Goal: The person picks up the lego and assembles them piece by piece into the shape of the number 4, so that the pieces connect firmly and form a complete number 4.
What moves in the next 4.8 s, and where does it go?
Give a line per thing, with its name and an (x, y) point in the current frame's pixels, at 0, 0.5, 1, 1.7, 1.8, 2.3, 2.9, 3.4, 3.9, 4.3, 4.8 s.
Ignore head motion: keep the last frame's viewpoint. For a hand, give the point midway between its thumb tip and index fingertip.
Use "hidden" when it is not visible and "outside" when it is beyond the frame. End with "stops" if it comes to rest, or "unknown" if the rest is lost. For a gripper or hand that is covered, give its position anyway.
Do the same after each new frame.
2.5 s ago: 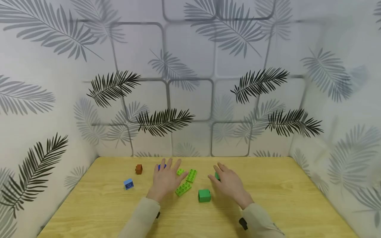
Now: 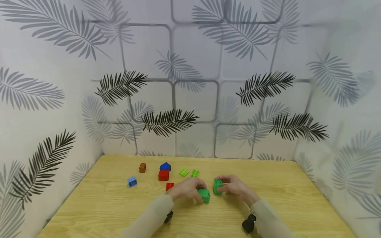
green square brick: (204, 196) (203, 189) (204, 181) (212, 182) stops
green square brick: (218, 186) (217, 188) (215, 189) (211, 193) stops
left hand: (204, 191) (204, 184) (206, 177) (213, 178) (213, 179) (213, 180) (212, 180) (204, 178) (194, 176) (191, 181) (190, 183)

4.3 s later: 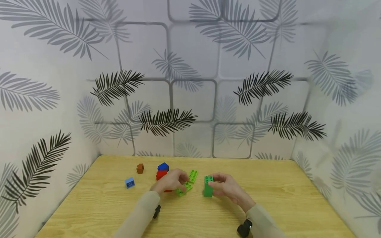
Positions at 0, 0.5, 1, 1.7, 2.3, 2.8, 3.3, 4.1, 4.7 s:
long lime green plate: (185, 189) (185, 188) (189, 182) (196, 176) (202, 178) stops
left hand: (189, 181) (188, 183) (192, 178) (199, 172) (205, 173) (208, 173) (209, 173) (209, 174) (201, 165)

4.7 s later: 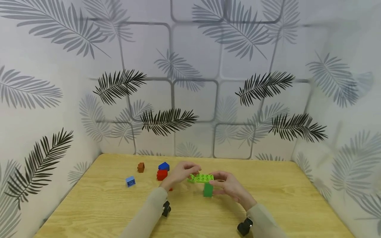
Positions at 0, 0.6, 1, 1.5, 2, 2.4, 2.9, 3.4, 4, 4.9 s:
long lime green plate: (192, 178) (192, 178) (193, 176) (193, 180) (194, 175) (195, 171) (194, 170) (197, 172) stops
left hand: (201, 165) (195, 171) (195, 175) (193, 179) (194, 173) (194, 168) (196, 167) (199, 168) (202, 170) (204, 169)

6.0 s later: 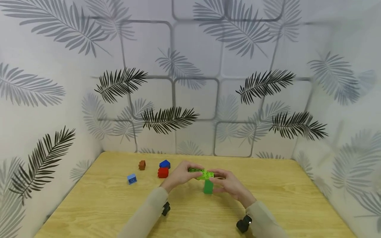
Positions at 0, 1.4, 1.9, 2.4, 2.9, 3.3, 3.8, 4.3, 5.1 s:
small flat red plate: (170, 185) (170, 185) (170, 185) (171, 185) (173, 186) (173, 182) (178, 178) (187, 178) (190, 178)
left hand: (204, 167) (183, 170) (178, 178) (175, 182) (176, 181) (179, 178) (184, 174) (191, 171) (197, 169)

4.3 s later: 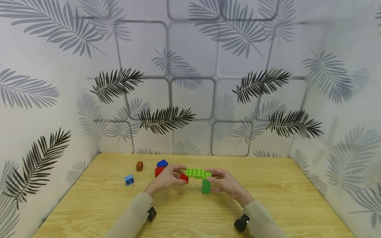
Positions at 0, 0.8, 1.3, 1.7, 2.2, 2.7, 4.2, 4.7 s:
left hand: (189, 171) (194, 169) (194, 167) (194, 167) (187, 162) (181, 164) (182, 173) (184, 162)

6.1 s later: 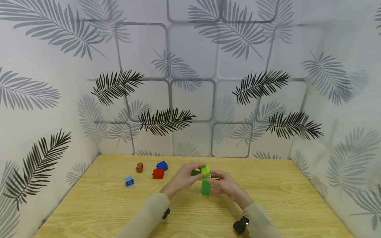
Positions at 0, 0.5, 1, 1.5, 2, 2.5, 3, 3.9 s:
left hand: (206, 166) (208, 171) (209, 172) (209, 171) (208, 171) (202, 172) (185, 170) (168, 161)

